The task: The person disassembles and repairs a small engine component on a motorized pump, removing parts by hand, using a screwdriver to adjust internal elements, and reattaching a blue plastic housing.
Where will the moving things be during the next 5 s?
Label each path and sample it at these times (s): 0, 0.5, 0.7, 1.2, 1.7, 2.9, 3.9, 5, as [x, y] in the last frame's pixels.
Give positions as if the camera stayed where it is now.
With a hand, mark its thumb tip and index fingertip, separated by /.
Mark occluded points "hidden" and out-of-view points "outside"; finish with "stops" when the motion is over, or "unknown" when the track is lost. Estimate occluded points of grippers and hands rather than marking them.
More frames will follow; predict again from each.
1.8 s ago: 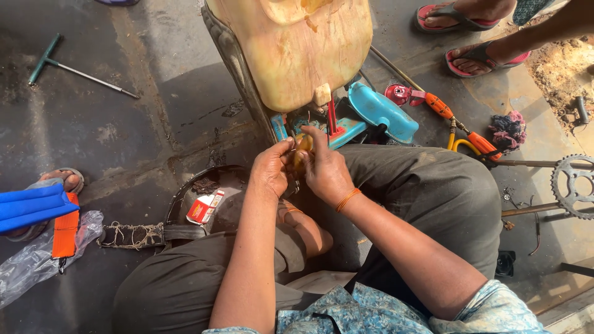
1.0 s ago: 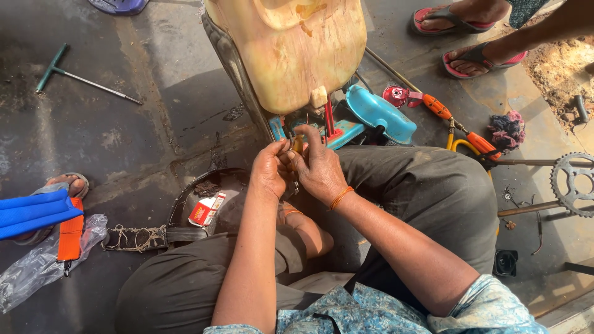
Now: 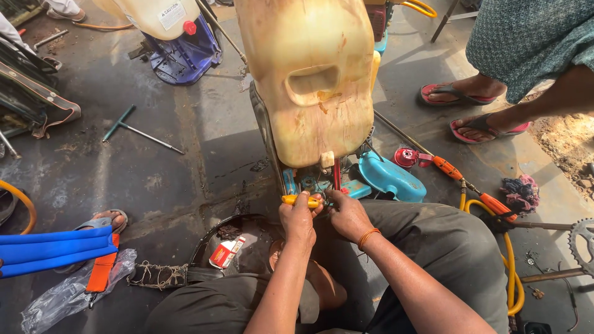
yellow-handled screwdriver: [299, 200] [293, 201] [292, 195] [305, 195] [307, 204] [291, 202] [294, 203] [530, 212]
motorized backpack sprayer with yellowish tank: [311, 88] [311, 88] [311, 88] [311, 88] [311, 88] [311, 88] [311, 88] [311, 107]
left hand: [306, 192]/[310, 192] [301, 185]/[302, 187] [301, 187]/[304, 192] [304, 203]/[297, 197] [307, 207]/[291, 195] [295, 190]/[296, 195] [285, 192]/[296, 195] [290, 162]/[296, 155]
right hand: [333, 207]/[329, 192] [316, 219]/[317, 206] [315, 216]/[317, 207] [309, 221]/[314, 206] [308, 224]/[312, 207] [309, 213]/[311, 205] [310, 213]/[308, 204] [545, 219]/[531, 208]

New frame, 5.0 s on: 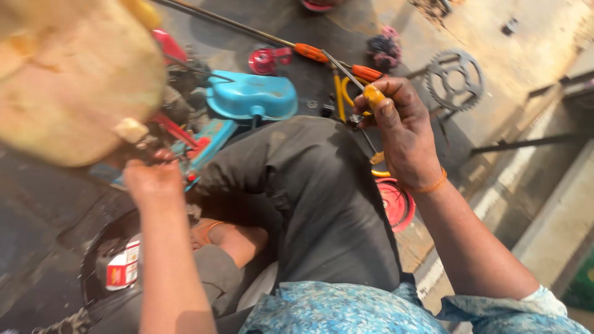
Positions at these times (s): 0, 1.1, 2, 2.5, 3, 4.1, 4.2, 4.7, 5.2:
yellow-handled screwdriver: [373, 96] [386, 168] [380, 164] hidden hidden hidden hidden hidden hidden
motorized backpack sprayer with yellowish tank: [79, 83] [83, 144] [48, 135] [14, 88] [51, 122] outside outside outside outside
left hand: [138, 151]/[139, 140] [106, 199]/[120, 189] [119, 199]/[105, 214] [143, 178]/[138, 185] [149, 193]/[148, 191] [96, 214]/[103, 227] [97, 214]/[102, 226] outside unknown
right hand: [380, 105]/[369, 95] [347, 181]/[351, 176] [343, 189]/[345, 183] [349, 167]/[351, 160] [275, 128]/[274, 118] [130, 199]/[152, 189] [128, 198]/[158, 187] [147, 191]/[161, 174] [169, 171]/[170, 163]

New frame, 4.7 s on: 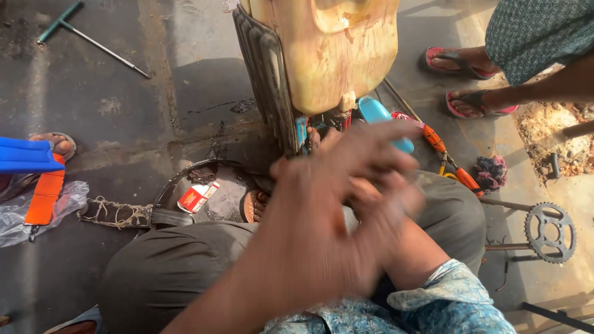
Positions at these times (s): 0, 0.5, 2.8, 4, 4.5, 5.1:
motorized backpack sprayer with yellowish tank: [325, 56] [314, 80] hidden [272, 69] [269, 80] [288, 60]
left hand: [409, 195]/[414, 126] outside/[391, 281] [329, 111]/[307, 102] [325, 106]/[297, 96] [323, 111]/[304, 101] [325, 115]/[298, 102]
right hand: [317, 133]/[328, 130] [322, 132]/[325, 128] [330, 148]/[345, 149] unknown

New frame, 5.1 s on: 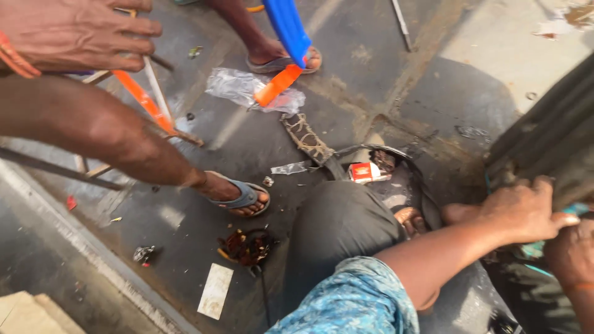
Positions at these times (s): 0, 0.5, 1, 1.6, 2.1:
motorized backpack sprayer with yellowish tank: [552, 135] outside outside outside outside
left hand: [577, 220]/[544, 182] [548, 218]/[515, 182] [551, 224]/[516, 189] [540, 226]/[505, 189] [536, 221]/[505, 192]
right hand: [557, 231]/[563, 233] [536, 229]/[550, 228] [532, 222]/[556, 218] [526, 229]/[535, 254] [537, 222]/[519, 243]

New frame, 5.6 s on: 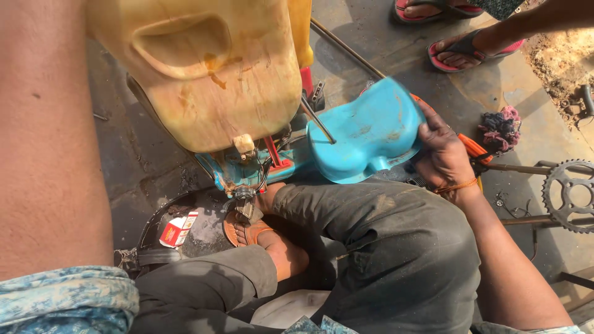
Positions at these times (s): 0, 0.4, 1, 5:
motorized backpack sprayer with yellowish tank: hidden [207, 82] [170, 88] hidden
blue plastic housing: [366, 130] [342, 103] [324, 107] [302, 95]
right hand: [421, 124]/[412, 104] [387, 64]/[377, 54] [352, 76]/[347, 67] [351, 128]/[359, 126]

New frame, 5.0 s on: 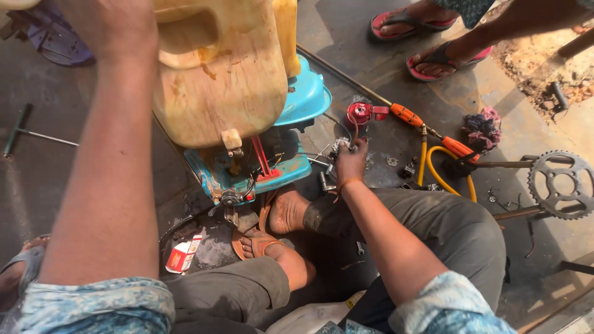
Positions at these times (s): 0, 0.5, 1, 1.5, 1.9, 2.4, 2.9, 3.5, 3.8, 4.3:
blue plastic housing: [304, 95] [304, 95] [304, 95] [304, 95] [304, 95] [304, 95] [273, 118] [291, 113] stops
small metal carburetor: [343, 147] [300, 182] [303, 151] [301, 147] [304, 149] [294, 152] [288, 150] [295, 146] [303, 157] [300, 155]
right hand: [338, 138]/[345, 137] [298, 173]/[293, 179] [318, 161]/[308, 184] [308, 158]/[304, 153] [299, 162]/[308, 146] [294, 141]/[300, 127] [288, 95]/[282, 101] [300, 143]/[299, 139] [302, 154]/[304, 146] [296, 158]/[298, 145]

